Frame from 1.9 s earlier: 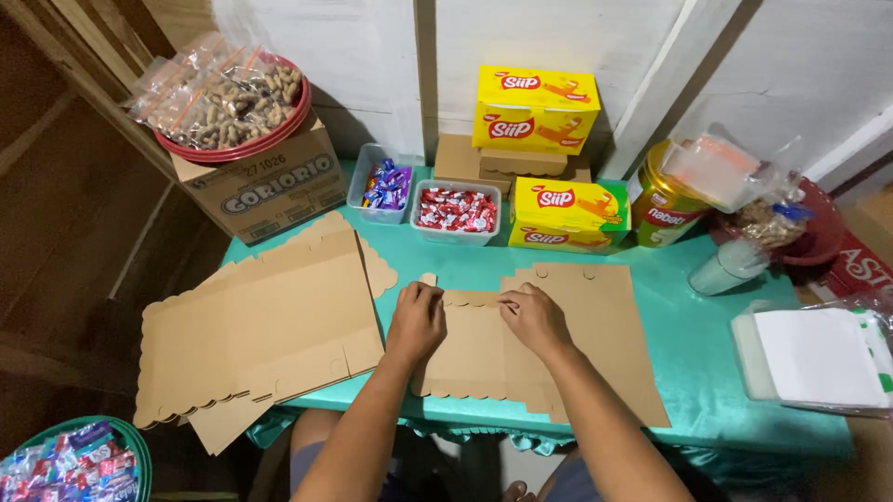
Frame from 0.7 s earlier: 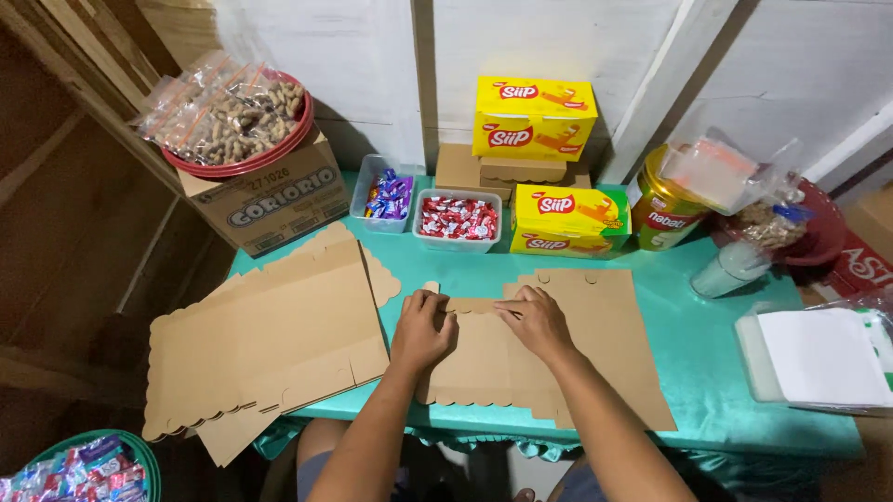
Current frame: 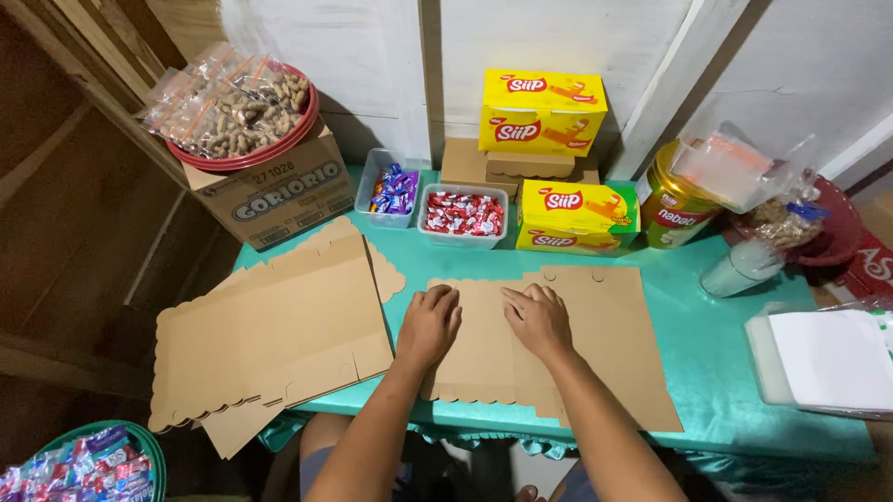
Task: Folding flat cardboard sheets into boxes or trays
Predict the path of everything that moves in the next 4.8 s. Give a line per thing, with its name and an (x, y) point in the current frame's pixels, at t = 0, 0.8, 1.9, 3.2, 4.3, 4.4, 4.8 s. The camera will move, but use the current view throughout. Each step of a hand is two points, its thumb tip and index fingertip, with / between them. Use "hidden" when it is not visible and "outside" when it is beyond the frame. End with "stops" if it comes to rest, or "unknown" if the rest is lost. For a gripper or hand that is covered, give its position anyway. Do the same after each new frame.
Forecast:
brown die-cut cardboard box sheet: (544, 349) (525, 341) stops
left hand: (459, 307)/(456, 294) (500, 294)/(488, 272) (500, 303)/(506, 299) (497, 309)/(507, 293) (503, 296)/(505, 288) (504, 298)/(507, 285) (543, 283)/(533, 267)
right hand: (507, 307)/(503, 293) (527, 295)/(539, 263) (541, 306)/(532, 298) (529, 315)/(537, 293) (587, 295)/(583, 285) (610, 298)/(610, 285) (597, 289)/(595, 265)

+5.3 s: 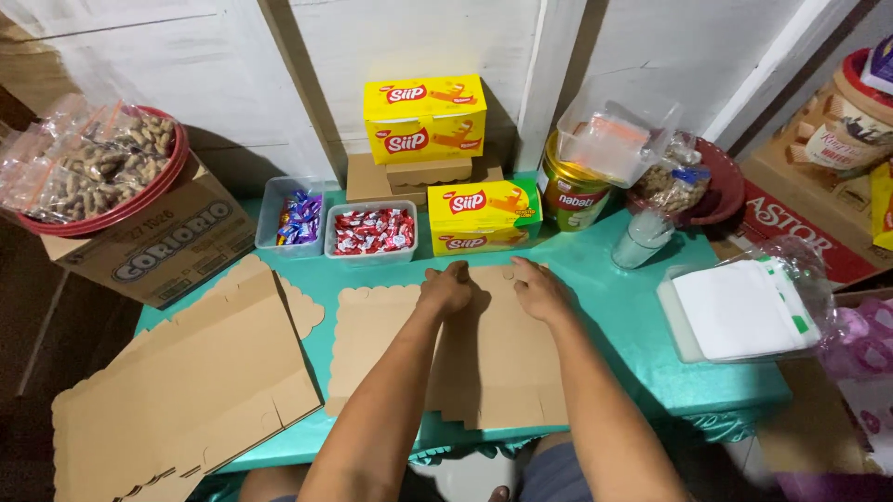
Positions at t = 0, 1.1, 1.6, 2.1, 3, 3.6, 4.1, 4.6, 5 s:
left hand: (465, 284)/(461, 267) (457, 330)/(470, 320) (464, 327)/(463, 308) (457, 325)/(455, 302) (455, 298)/(457, 294) (457, 299)/(457, 296) (503, 310)/(505, 293) (526, 310)/(513, 272) (523, 305)/(518, 280)
right hand: (520, 283)/(512, 257) (532, 316)/(522, 309) (518, 312)/(513, 310) (459, 313)/(457, 311) (524, 298)/(526, 283) (514, 296)/(516, 291) (547, 294)/(557, 278) (543, 291)/(545, 264) (553, 284)/(551, 274)

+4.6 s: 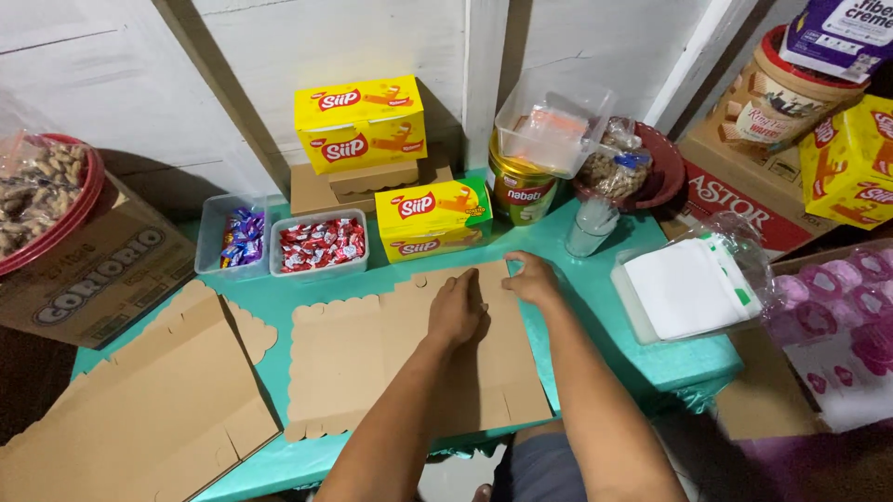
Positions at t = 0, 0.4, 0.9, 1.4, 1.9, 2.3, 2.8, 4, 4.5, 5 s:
brown die-cut cardboard box sheet: (416, 354) (415, 356) (418, 357) (417, 358) (415, 355) (415, 356) (415, 355) (407, 357) (406, 355) (398, 359)
left hand: (486, 306)/(470, 269) (482, 302)/(475, 277) (483, 309)/(487, 303) (488, 318)/(485, 294) (481, 316)/(481, 306) (484, 311)/(485, 295) (486, 310)/(486, 293) (401, 391)/(398, 353) stops
right hand: (503, 284)/(503, 257) (511, 277)/(508, 267) (528, 312)/(516, 305) (498, 311)/(502, 315) (522, 315)/(526, 296) (510, 295)/(523, 285) (503, 292)/(501, 286) (533, 380)/(547, 368) (524, 364)/(538, 342) (471, 382)/(475, 362)

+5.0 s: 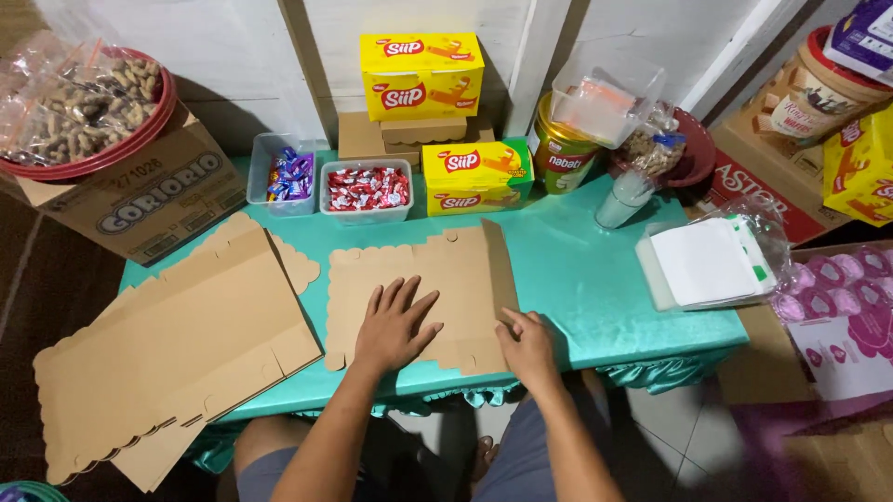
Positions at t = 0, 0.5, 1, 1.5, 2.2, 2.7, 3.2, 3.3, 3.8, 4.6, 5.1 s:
brown die-cut cardboard box sheet: (435, 300) (437, 300) (443, 300) (443, 301) (445, 300) (447, 300) (476, 297) (476, 300) (442, 310) stops
left hand: (441, 325)/(436, 294) (440, 324)/(436, 293) (442, 324)/(438, 292) (443, 323)/(437, 291) (441, 324)/(437, 293) (445, 326)/(441, 295) (473, 319)/(471, 298) (458, 301)/(468, 292) (423, 292)/(383, 267) (414, 302)/(401, 271) (413, 303)/(401, 274)
right hand: (500, 328)/(504, 311) (524, 357)/(517, 343) (509, 278)/(504, 272) (496, 234)/(506, 235) (527, 305)/(525, 294) (541, 307)/(542, 298) (581, 283)/(547, 259) (561, 290)/(529, 269) (473, 343)/(470, 322) (490, 323)/(486, 320) (471, 240)/(472, 240)

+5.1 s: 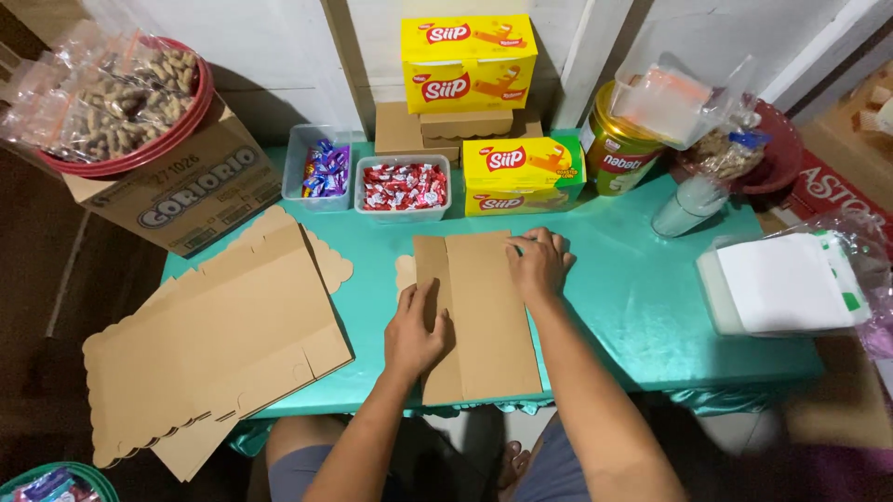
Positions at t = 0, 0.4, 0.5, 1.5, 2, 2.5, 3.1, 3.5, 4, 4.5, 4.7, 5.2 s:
brown die-cut cardboard box sheet: (474, 318) (475, 319) (474, 319) (516, 304) (524, 311) stops
left hand: (444, 314)/(433, 281) (441, 313)/(428, 278) (434, 311)/(420, 275) (570, 359)/(571, 324) (525, 338)/(539, 321) (403, 318)/(388, 302) (410, 316)/(396, 302) (424, 310)/(424, 300) (430, 362)/(421, 311) (433, 365)/(416, 315) stops
right hand: (508, 245)/(509, 245) (518, 312)/(514, 301) (516, 337)/(515, 319) (653, 323)/(621, 313) (648, 330)/(659, 312) (460, 324)/(456, 302) (458, 322)/(458, 303) (458, 321)/(458, 303) (447, 339)/(456, 306) (424, 320)/(437, 283) (420, 289)/(438, 256) (423, 266)/(442, 244)

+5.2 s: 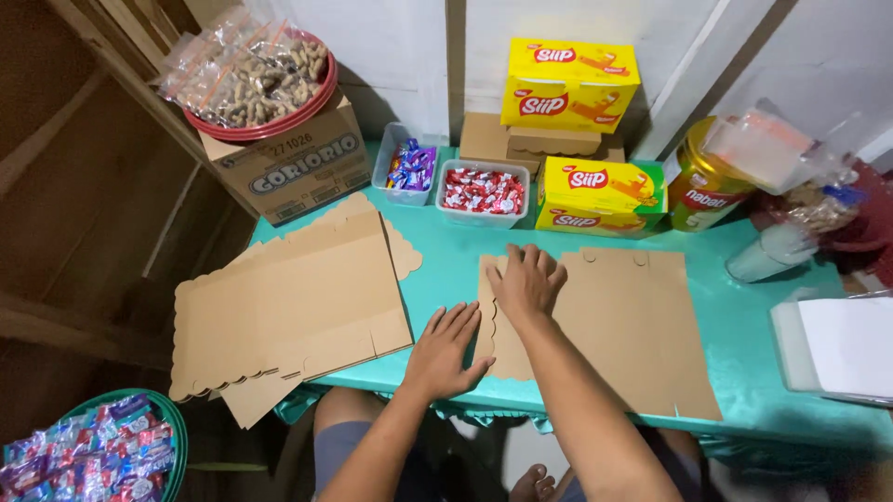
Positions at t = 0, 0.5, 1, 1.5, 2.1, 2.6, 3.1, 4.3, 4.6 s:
brown die-cut cardboard box sheet: (589, 329) (593, 331) (586, 330) (567, 326) (595, 328) stops
left hand: (493, 363)/(479, 314) (499, 360)/(481, 315) (478, 335)/(474, 316) (443, 307)/(449, 297) (541, 347)/(545, 329) (525, 355)/(530, 328) (525, 362)/(520, 316) (523, 352)/(521, 316) (533, 366)/(527, 318)
right hand: (490, 269)/(511, 252) (520, 333)/(533, 308) (548, 349)/(551, 322) (523, 343)/(528, 319) (583, 336)/(582, 329) (598, 349)/(611, 320) (529, 328)/(532, 324) (603, 334)/(623, 318) (608, 326)/(620, 307)

